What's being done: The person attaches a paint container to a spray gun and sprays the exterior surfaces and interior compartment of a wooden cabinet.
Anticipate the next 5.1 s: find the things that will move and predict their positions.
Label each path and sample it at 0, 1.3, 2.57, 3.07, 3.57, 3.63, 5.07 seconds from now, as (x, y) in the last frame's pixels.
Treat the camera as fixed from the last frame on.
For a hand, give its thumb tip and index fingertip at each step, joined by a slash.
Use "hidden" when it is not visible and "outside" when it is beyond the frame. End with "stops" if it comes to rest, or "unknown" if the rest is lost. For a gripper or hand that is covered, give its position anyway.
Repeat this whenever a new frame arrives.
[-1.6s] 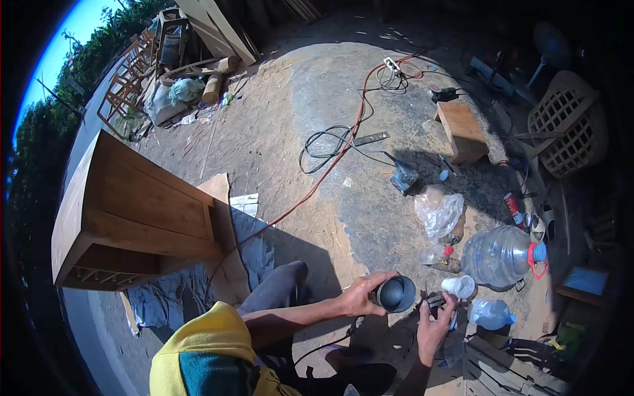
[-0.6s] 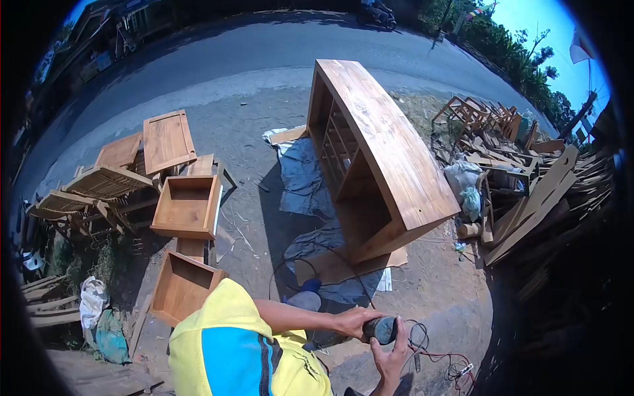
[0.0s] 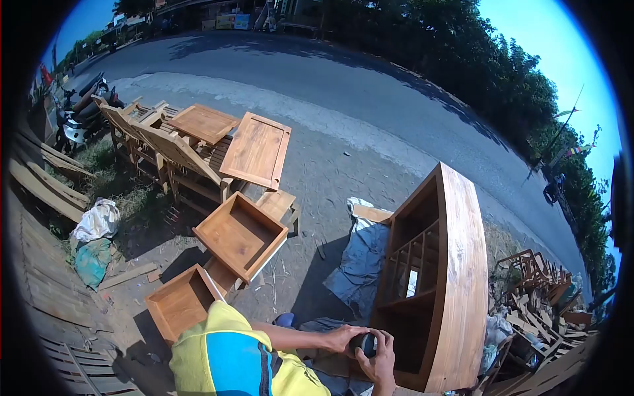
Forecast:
metal spray gun: hidden (390, 195) (421, 145) (422, 140) (416, 145) (416, 145) (409, 217)
dark metal paint cup: (364, 345) (400, 168) (433, 144) (433, 146) (424, 148) (422, 148) (412, 228)
red air hose: outside outside outside outside outside outside (399, 193)
left hand: (356, 355)/(372, 330) (407, 174)/(394, 158) (419, 95)/(421, 98) (363, 130)/(355, 135) (444, 124)/(451, 133) (443, 133)/(453, 137) (439, 210)/(443, 211)
right hand: (356, 350)/(373, 331) (384, 195)/(384, 192) (417, 144)/(419, 145) (419, 137)/(422, 141) (413, 141)/(412, 144) (413, 142)/(412, 145) (408, 211)/(406, 214)

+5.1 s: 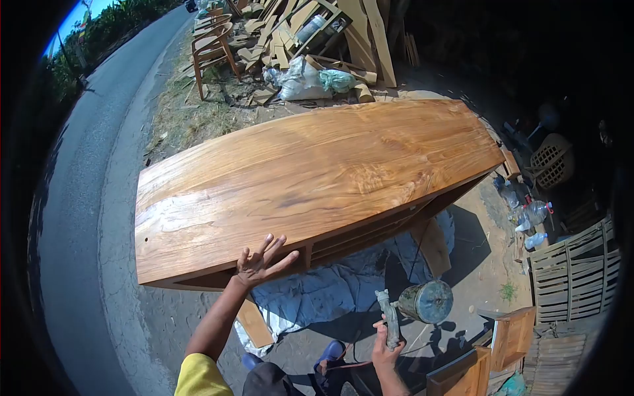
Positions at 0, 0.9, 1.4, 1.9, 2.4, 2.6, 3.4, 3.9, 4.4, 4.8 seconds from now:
metal spray gun: (389, 317) (429, 365) (370, 367) outside hidden outside (90, 282) (75, 238) (100, 195) (116, 196)
dark metal paint cup: (427, 302) (476, 344) (421, 354) outside hidden hidden (92, 295) (71, 241) (96, 201) (117, 205)
red air hose: (352, 365) outside outside (208, 381) outside outside (78, 282) (70, 241) (93, 197) (103, 215)
left hand: (285, 258)/(297, 250) (294, 385)/(289, 373) (249, 349)/(251, 338) outside (172, 392)/(180, 391) (157, 371)/(169, 367) (87, 252)/(90, 250) (87, 213)/(90, 213) (114, 181)/(119, 180) (111, 187)/(125, 177)
right hand: (381, 327)/(378, 324) (418, 377)/(416, 367) (356, 378)/(349, 377) outside unknown

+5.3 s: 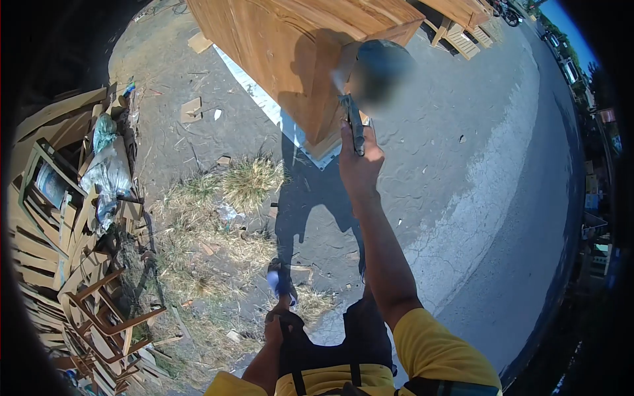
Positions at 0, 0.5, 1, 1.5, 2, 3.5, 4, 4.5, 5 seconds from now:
metal spray gun: (354, 121) (321, 169) (348, 162) (397, 131) (349, 169) (417, 118) (367, 147) (424, 113) (417, 119)
dark metal paint cup: (380, 72) (343, 139) (367, 131) (427, 100) (359, 143) (431, 89) (375, 123) (433, 79) (423, 92)
red air hose: (386, 174) (349, 182) (371, 177) (385, 194) (389, 174) (443, 153) (407, 161) (437, 162) (444, 140)
left hand: (294, 329)/(278, 315) (276, 325)/(267, 320) (279, 324)/(269, 320) (289, 327)/(279, 324) (293, 324)/(283, 324) (322, 300)/(310, 295) (337, 294)/(323, 281) (348, 289)/(333, 277) (361, 293)/(343, 284)
right hand: (344, 127)/(348, 132) (316, 170)/(320, 173) (342, 163)/(344, 168) (389, 137)/(383, 141) (345, 168)/(345, 171) (413, 124)/(410, 128) (365, 146)/(365, 152) (418, 115)/(417, 118) (414, 118)/(411, 122)

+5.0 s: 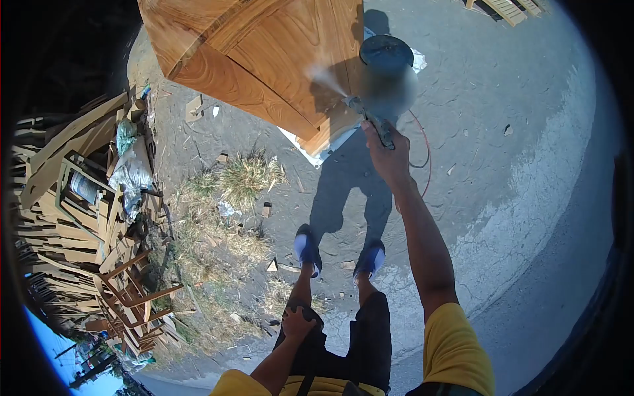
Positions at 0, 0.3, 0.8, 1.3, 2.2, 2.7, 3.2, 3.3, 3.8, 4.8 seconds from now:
metal spray gun: (375, 122) (367, 137) (378, 121) (404, 75) (395, 111) (462, 20) (396, 99) (389, 103) (426, 63) (446, 21)
dark metal paint cup: (385, 71) (380, 100) (385, 70) (429, 10) (398, 59) outside (407, 59) (399, 65) (420, 17) outside
red air hose: (428, 158) (426, 158) (432, 149) (461, 146) (449, 145) (487, 158) (446, 132) (445, 134) (471, 105) (506, 148)
left hand: (315, 323)/(300, 308) (315, 322)/(301, 309) (316, 320)/(300, 307) (318, 320)/(303, 308) (318, 318)/(301, 305) (322, 302)/(311, 296) (349, 306)/(337, 287) (346, 297)/(334, 279) (360, 285)/(344, 270) (370, 306)/(357, 289)
right hand: (365, 123)/(369, 128) (360, 139)/(364, 145) (369, 126)/(374, 131) (390, 89)/(392, 88) (385, 113)/(390, 122) (450, 32)/(445, 34) (389, 102)/(392, 108) (384, 106)/(388, 113) (417, 67)/(420, 77) (432, 31)/(437, 44)

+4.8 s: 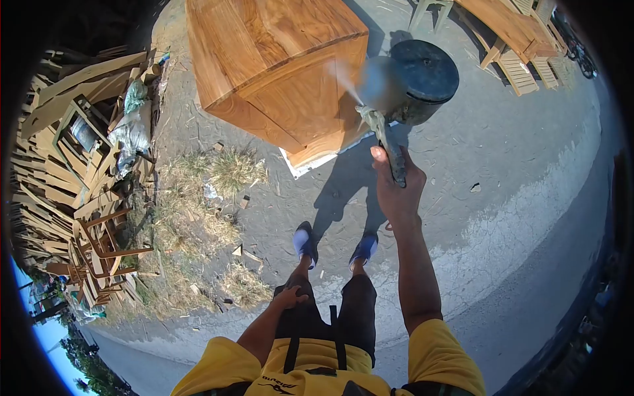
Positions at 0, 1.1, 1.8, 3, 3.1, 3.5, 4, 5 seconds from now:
metal spray gun: (387, 141) (333, 169) (330, 159) (336, 154) (339, 156) (373, 160) (371, 158) (394, 87)
dark metal paint cup: (418, 81) (338, 147) (336, 141) (346, 132) (352, 136) (394, 131) (377, 123) outside
red air hose: (388, 227) (400, 182) (401, 183) (383, 176) (385, 176) (394, 182) (422, 190) (441, 262)
left hand: (308, 300)/(301, 285) (296, 294)/(288, 283) (290, 271)/(285, 262) (280, 267)/(275, 258) (281, 267)/(275, 258) (291, 271)/(284, 261) (304, 280)/(293, 272) (291, 330)/(289, 328)
right hand: (370, 150)/(376, 153) (329, 170)/(331, 174) (326, 161)/(327, 164) (331, 151)/(336, 155) (335, 154)/(339, 158) (365, 161)/(365, 163) (365, 162)/(369, 164) (380, 107)/(401, 119)

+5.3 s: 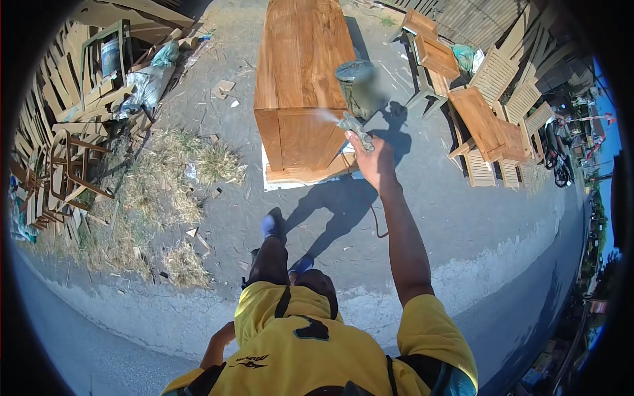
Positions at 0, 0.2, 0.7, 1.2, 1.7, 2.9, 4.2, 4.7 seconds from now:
metal spray gun: (357, 130) (348, 78) (308, 87) (299, 14) (321, 66) (413, 60) outside outside
dark metal paint cup: (360, 87) (349, 40) (293, 53) outside (294, 39) (403, 32) outside outside
red air hose: (375, 223) (374, 182) (352, 144) (373, 120) (407, 105) (457, 127) (406, 13) outside
left hand: (244, 324)/(244, 321) (247, 316)/(253, 313) (245, 251)/(245, 251) (282, 250)/(282, 252) (320, 258)/(319, 261) (334, 235)/(332, 238) (373, 119)/(372, 124) (413, 88)/(413, 92)
right hand: (348, 133)/(356, 142) (341, 83)/(348, 85) (303, 90)/(313, 99) (293, 18)/(301, 24) (322, 70)/(330, 79) (414, 65)/(414, 70) outside outside

